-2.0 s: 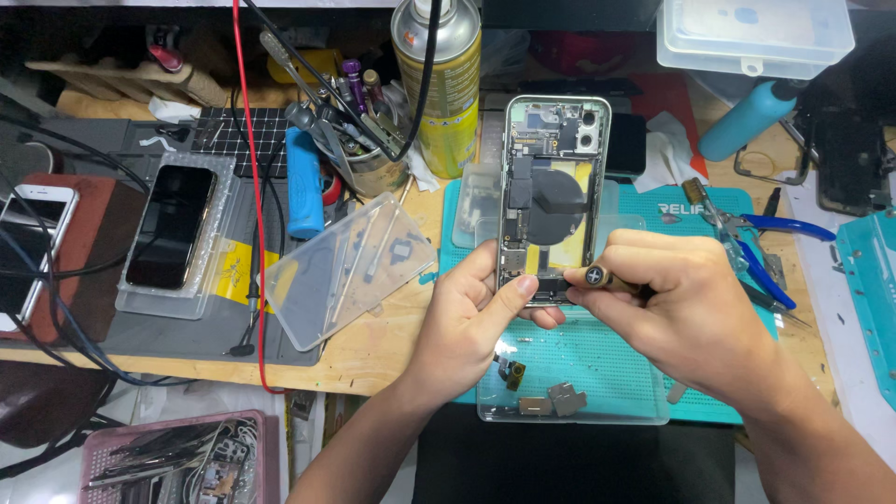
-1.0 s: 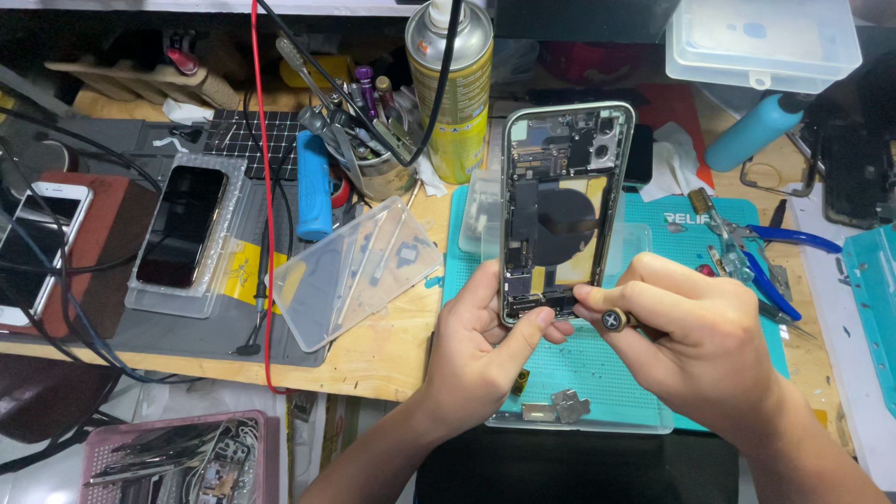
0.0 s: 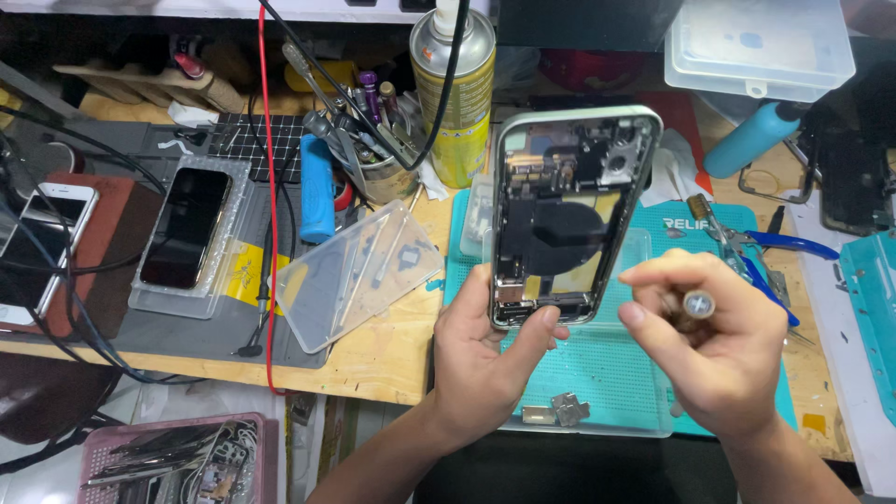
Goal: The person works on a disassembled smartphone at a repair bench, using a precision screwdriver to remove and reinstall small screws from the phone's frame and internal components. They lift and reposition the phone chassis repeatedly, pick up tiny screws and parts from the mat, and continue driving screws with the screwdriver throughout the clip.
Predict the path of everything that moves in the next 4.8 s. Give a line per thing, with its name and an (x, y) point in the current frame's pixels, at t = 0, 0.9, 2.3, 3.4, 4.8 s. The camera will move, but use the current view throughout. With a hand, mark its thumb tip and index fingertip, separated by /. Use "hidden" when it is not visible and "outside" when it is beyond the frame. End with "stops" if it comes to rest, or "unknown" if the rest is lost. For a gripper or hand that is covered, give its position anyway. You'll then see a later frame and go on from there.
opened smartphone chassis: (563, 224) (594, 294) (535, 216) (587, 214) (576, 210)
brass precision screwdriver: (687, 309) (669, 326) (723, 304) (709, 328) (671, 289)
left hand: (552, 316)/(542, 280) (554, 342)/(550, 319) (541, 288)/(543, 269) (588, 288)/(589, 266) (579, 280)/(580, 256)
right hand: (629, 307)/(628, 276) (593, 336)/(612, 332) (701, 304)/(716, 298) (660, 326)/(752, 288) (626, 299)/(674, 233)

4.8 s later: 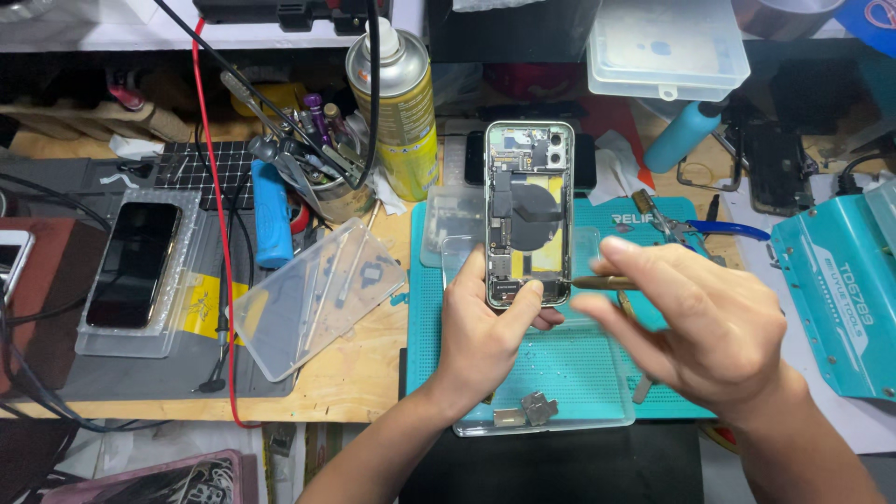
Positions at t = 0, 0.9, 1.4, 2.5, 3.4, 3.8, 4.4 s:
opened smartphone chassis: (529, 214) (505, 210) (500, 210) (527, 244) (501, 276) stops
brass precision screwdriver: (616, 283) (595, 275) (591, 272) (728, 264) (649, 290) (651, 329) (630, 368)
left hand: (536, 282)/(537, 258) (523, 274)/(523, 249) (519, 276)/(519, 248) (479, 278)/(484, 249) (457, 280)/(448, 230) (551, 346)/(555, 328) (528, 369)/(530, 359)
right hand: (579, 296)/(611, 229) (593, 296)/(600, 249) (585, 293)/(603, 244) (707, 262)/(737, 238) (635, 292)/(653, 270) (632, 339)/(685, 282) (613, 376)/(655, 326)

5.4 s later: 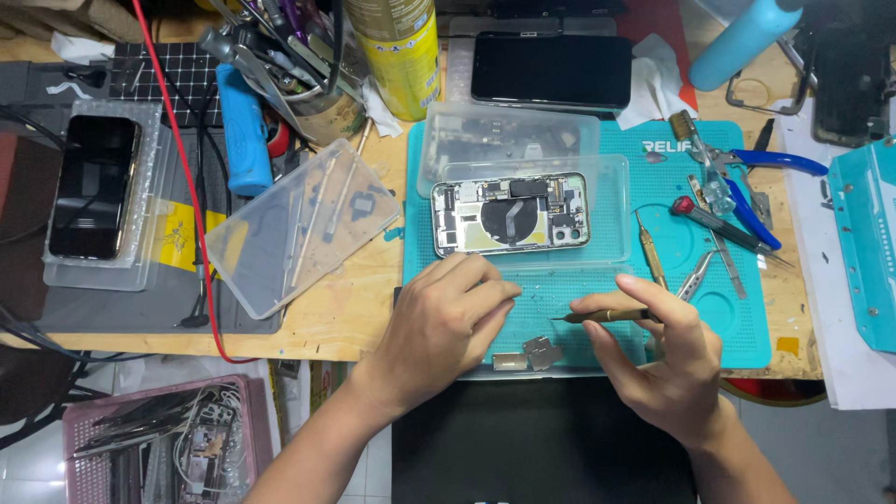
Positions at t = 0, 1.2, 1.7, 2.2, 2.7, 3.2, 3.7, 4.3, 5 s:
opened smartphone chassis: (510, 214) (510, 214) (510, 214) (510, 214) (510, 214) (510, 214) (520, 217) (530, 222) (529, 222)
brass precision screwdriver: (616, 315) (713, 269) (746, 294) (746, 302) (737, 307) (651, 250) (529, 200) (562, 246) (548, 249)
left hand: (507, 309)/(508, 297) (613, 319)/(602, 307) (606, 318)/(590, 303) (600, 317)/(586, 303) (598, 311)/(581, 299) (442, 246)/(423, 177) (479, 244)/(437, 174) (482, 235)/(478, 210) (482, 237)/(482, 207)
right hand: (590, 326)/(625, 277) (715, 275)/(778, 213) (719, 305)/(829, 251) (718, 307)/(847, 254) (697, 305)/(831, 260) (623, 258)/(706, 200) (519, 215)/(533, 148) (547, 255)/(598, 213) (532, 256)/(561, 218)

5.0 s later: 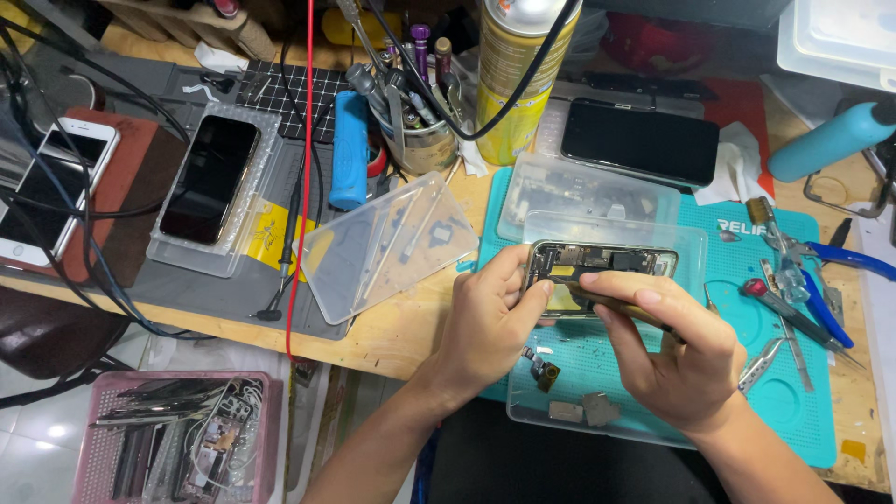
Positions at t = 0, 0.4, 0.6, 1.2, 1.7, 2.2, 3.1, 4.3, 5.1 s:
opened smartphone chassis: (599, 277) (600, 278) (601, 281) (605, 283) (626, 281) (646, 270) (613, 249) (567, 273) (570, 275)
brass precision screwdriver: (623, 307) (619, 308) (618, 309) (620, 307) (633, 311) (627, 283) (655, 296) (643, 335) (655, 330)
left hand: (549, 283)/(551, 254) (552, 286)/(554, 260) (555, 290)/(557, 266) (560, 292)/(563, 269) (567, 290)/(573, 258) (581, 278)/(593, 243) (553, 251)/(556, 224) (512, 268)/(493, 227) (547, 295)/(547, 269)
right hand: (600, 311)/(647, 280) (591, 306)/(639, 286) (583, 302)/(642, 278) (608, 307)/(651, 282) (619, 305)/(665, 288) (634, 296)/(659, 272) (644, 298)/(687, 260) (629, 346)/(653, 305) (642, 339)/(669, 295)

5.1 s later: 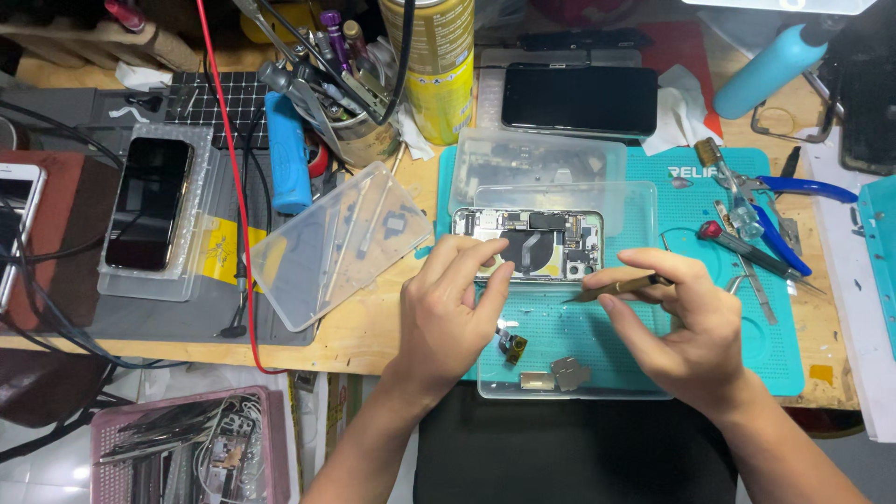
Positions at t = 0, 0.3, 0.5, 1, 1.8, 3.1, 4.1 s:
brass precision screwdriver: (619, 287) (610, 288) (609, 292) (725, 310) (732, 290) (738, 305) (739, 304)
left hand: (508, 269)/(504, 243) (516, 275)/(512, 249) (515, 279)/(513, 254) (594, 365)/(584, 321) (619, 338)/(607, 323) (610, 339)/(599, 327) (597, 328)/(582, 314)
right hand: (609, 298)/(627, 251) (600, 300)/(614, 253) (603, 304)/(621, 254) (713, 317)/(792, 246) (731, 305)/(794, 241) (732, 319)/(803, 258) (731, 313)/(811, 254)

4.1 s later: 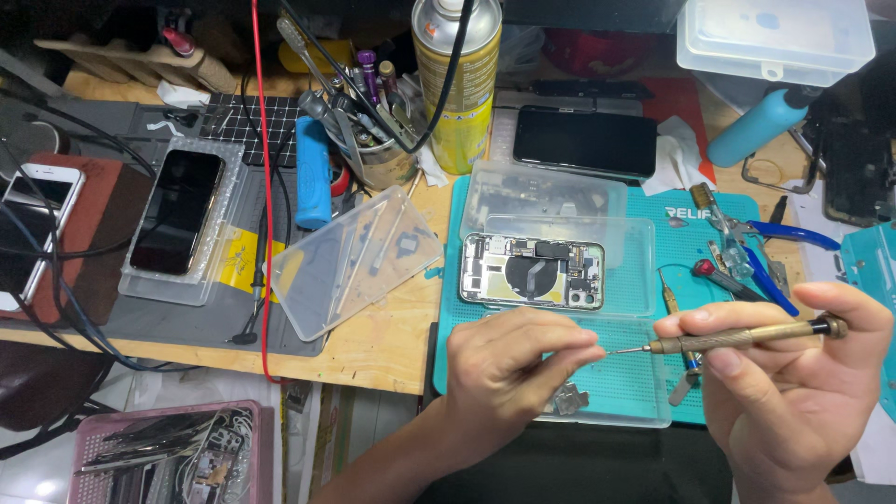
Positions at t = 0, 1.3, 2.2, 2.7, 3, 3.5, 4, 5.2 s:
opened smartphone chassis: (531, 273) (552, 260) (573, 341) (575, 398) (577, 401) (579, 401) (584, 402) (575, 359)
brass precision screwdriver: (731, 337) (722, 296) (787, 307) (742, 353) (711, 353) (708, 354) (691, 347) (655, 266)
left hand: (597, 353)/(583, 338) (518, 274)/(500, 204) (545, 264)/(592, 227) (544, 282)/(629, 313) (542, 293)/(635, 306) (545, 297)/(635, 303) (551, 300)/(634, 303) (531, 252)/(607, 260)
right hand: (724, 345)/(796, 293) (707, 298)/(799, 245) (772, 309)/(764, 287) (702, 358)/(823, 305) (680, 362)/(790, 312) (672, 356)/(771, 308) (661, 349)/(751, 301) (616, 279)/(669, 217)

